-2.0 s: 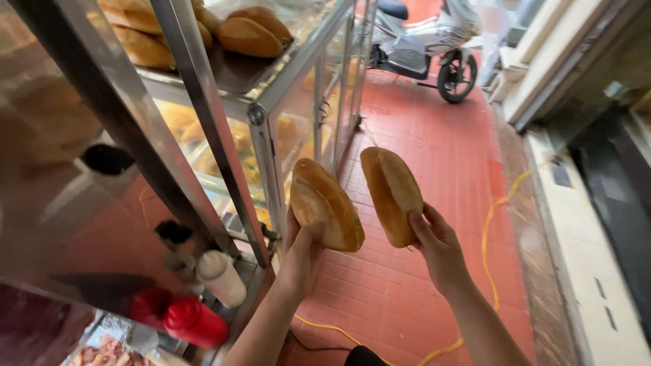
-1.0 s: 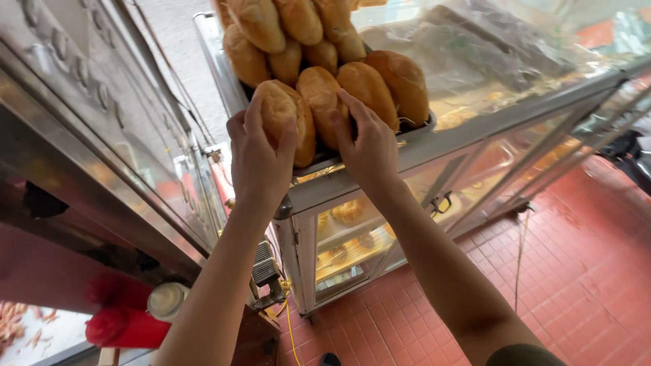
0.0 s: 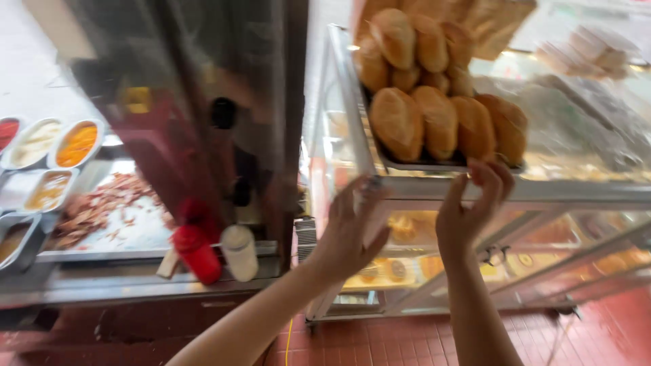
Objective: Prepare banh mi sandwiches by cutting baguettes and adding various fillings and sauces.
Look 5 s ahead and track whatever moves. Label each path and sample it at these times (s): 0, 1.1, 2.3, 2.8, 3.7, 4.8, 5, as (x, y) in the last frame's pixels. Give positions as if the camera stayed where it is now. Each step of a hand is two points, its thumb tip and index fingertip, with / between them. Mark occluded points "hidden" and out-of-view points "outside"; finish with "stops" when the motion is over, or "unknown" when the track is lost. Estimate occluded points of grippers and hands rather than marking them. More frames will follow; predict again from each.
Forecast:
left hand: (387, 225)/(382, 184) outside outside outside outside outside outside
right hand: (460, 173)/(468, 165) outside outside outside outside outside outside

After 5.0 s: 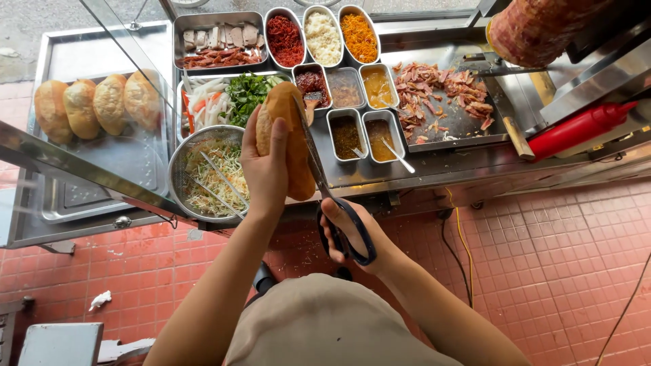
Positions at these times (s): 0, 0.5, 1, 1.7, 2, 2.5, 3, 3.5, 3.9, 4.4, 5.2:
golden sandwich baguette: (287, 140) (283, 177) (239, 188) (357, 195) (361, 173) (342, 180) (310, 162) (299, 164) (334, 163) (338, 157) (305, 131)
dark-handled scissors: (327, 195) (324, 206) (331, 192) (335, 145) stops
long metal butter spoon: hidden hidden hidden (401, 109) (401, 109) (401, 109) (401, 109) (401, 109) (406, 83) (408, 102) (373, 126)
left hand: (280, 124)/(265, 107) (286, 167)/(273, 144) (200, 171)/(248, 165) (359, 199)/(337, 171) (374, 193)/(343, 166) (323, 189)/(322, 154) (273, 157)/(294, 131) (295, 151)/(287, 144) (335, 147)/(324, 144) (340, 142)/(325, 138) (319, 118)/(280, 122)
right hand: (332, 202)/(326, 224) (333, 207)/(326, 236) (324, 205)/(335, 216) (363, 222)/(373, 166) (386, 199)/(391, 159) (361, 174)/(350, 169) (336, 134)/(320, 147) (417, 119)/(408, 99) (416, 90)/(412, 88) (441, 94)/(429, 100) (404, 111)/(391, 119)

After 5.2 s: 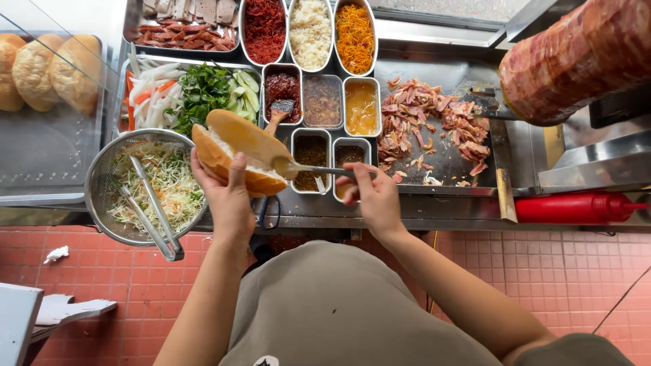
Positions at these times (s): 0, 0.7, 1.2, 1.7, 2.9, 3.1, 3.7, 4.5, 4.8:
golden sandwich baguette: (242, 153) (229, 162) (250, 182) (219, 198) (136, 198) (181, 182) (293, 176) (297, 187) (312, 199)
long metal butter spoon: (320, 169) (329, 179) (377, 136) stops
long metal pâté spoon: (364, 200) (364, 200) (364, 200) (364, 200) (364, 200) (364, 200) (365, 200) (377, 192) (378, 194)
left hand: (241, 157)/(199, 145) (204, 148)/(221, 148) (234, 177)/(231, 160) (200, 204)/(195, 188) (106, 210)/(113, 182) (156, 189)/(160, 164) (276, 170)/(279, 157) (284, 180)/(283, 168) (300, 191)/(298, 178)
right hand: (358, 163)/(344, 165) (372, 197)/(360, 188) (374, 153)/(380, 144) (277, 225)/(280, 220) (302, 212)/(292, 197) (396, 175)/(401, 162) (369, 223)/(365, 197) (383, 194)/(378, 192) (385, 190)/(381, 190)

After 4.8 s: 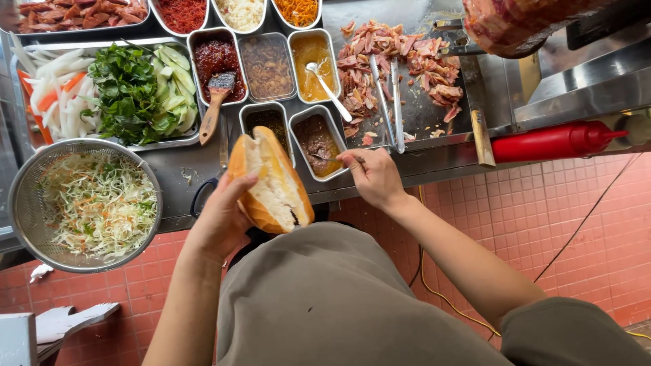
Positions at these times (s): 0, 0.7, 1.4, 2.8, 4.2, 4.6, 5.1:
golden sandwich baguette: (269, 180) (261, 175) (266, 171) (291, 144) (247, 160) (185, 151) (40, 111)
long metal pâté spoon: (343, 159) (351, 150) (361, 156) (336, 109) (338, 171) (338, 171) hidden
metal tongs: (388, 103) (388, 103) (388, 103) (388, 103) (400, 103) (376, 91) outside
brown scoop of pâté: hidden hidden (317, 149) (305, 145) (264, 157) (199, 144) (59, 106)
left hand: (250, 176)/(250, 159) (243, 170)/(246, 154) (249, 167)/(249, 150) (295, 155)/(258, 116) (218, 160)/(220, 145) (151, 154)/(149, 141) outside
right hand: (347, 153)/(344, 154) (354, 152)/(350, 153) (388, 153)/(373, 155) (371, 109)/(353, 113) (384, 131)/(394, 117) (377, 128)/(386, 120) (135, 39)/(133, 16)

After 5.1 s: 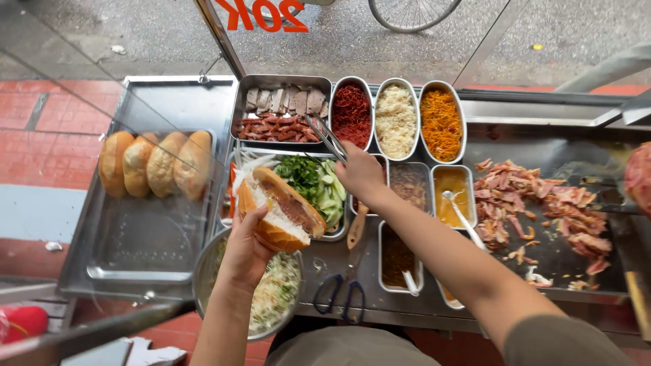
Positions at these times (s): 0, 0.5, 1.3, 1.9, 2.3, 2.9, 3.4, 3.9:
golden sandwich baguette: (280, 209) (253, 182) (264, 175) (271, 170) (263, 152) (252, 159) (246, 157) (247, 159)
metal tongs: (328, 139) (309, 108) (311, 112) (312, 108) (280, 108) (281, 93) (273, 86) (274, 85)
brown scoop of pâté: (292, 208) (266, 187) (277, 176) (283, 172) (275, 155) (265, 164) (259, 161) (260, 162)
grey-brown pork roll slice: (300, 102) (300, 102) (300, 102) (303, 100) (258, 106) (250, 150) stops
left hand: (262, 210)/(254, 191) (234, 178)/(234, 167) (249, 168)/(245, 158) (256, 163)/(251, 155) (254, 148)/(236, 140) (241, 154)/(224, 147) (234, 152)/(222, 147) (235, 153)/(223, 147)
right hand: (341, 162)/(344, 146) (320, 133)/(324, 124) (322, 134)/(326, 121) (321, 131)/(324, 122) (315, 145)/(312, 130) (300, 117)/(298, 105) (288, 112)/(291, 100) (290, 111)/(289, 102)

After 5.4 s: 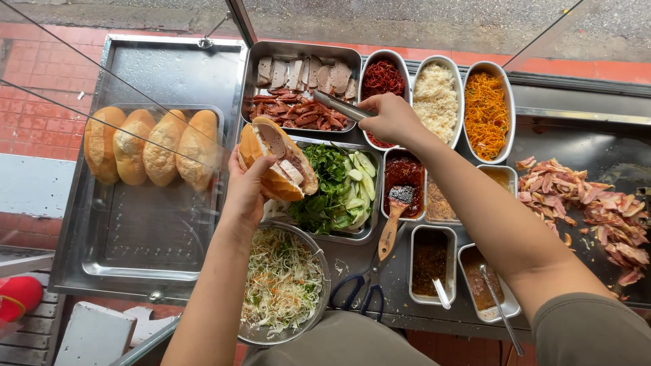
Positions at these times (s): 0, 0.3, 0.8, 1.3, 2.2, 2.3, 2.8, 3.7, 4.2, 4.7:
golden sandwich baguette: (277, 159) (276, 159) (272, 159) (277, 165) (282, 154) (287, 156) (312, 167) (321, 171) (323, 166) (318, 164)
metal tongs: (342, 106) (325, 113) (332, 98) (324, 100) (375, 132) (405, 109) (402, 130) (399, 131) (391, 147) (357, 180)
grey-brown pork roll slice: (271, 139) (269, 140) (263, 139) (270, 144) (275, 134) (279, 135) (308, 145) (319, 149) (317, 143) hidden
red sausage strips: hidden hidden hidden (283, 104) (295, 162) (300, 164) (326, 177) (334, 182) (336, 177) hidden
pinch of red shredded jerky: hidden hidden hidden hidden hidden hidden (380, 111) (378, 109) (354, 112) (310, 139)
left hand: (271, 160)/(240, 143) (270, 159)/(240, 141) (267, 159)/(237, 143) (272, 165)/(242, 147) (273, 156)/(248, 139) (278, 159)/(255, 139) (301, 167)/(280, 146) (311, 171)/(291, 146) stops
right hand: (364, 124)/(359, 110) (355, 138)/(347, 123) (351, 124)/(344, 104) (375, 112)/(357, 95) (401, 161)/(390, 136) (423, 141)/(419, 117) (417, 150)/(415, 133) (413, 155)/(414, 135) (411, 180)/(412, 156) (377, 214)/(378, 186)

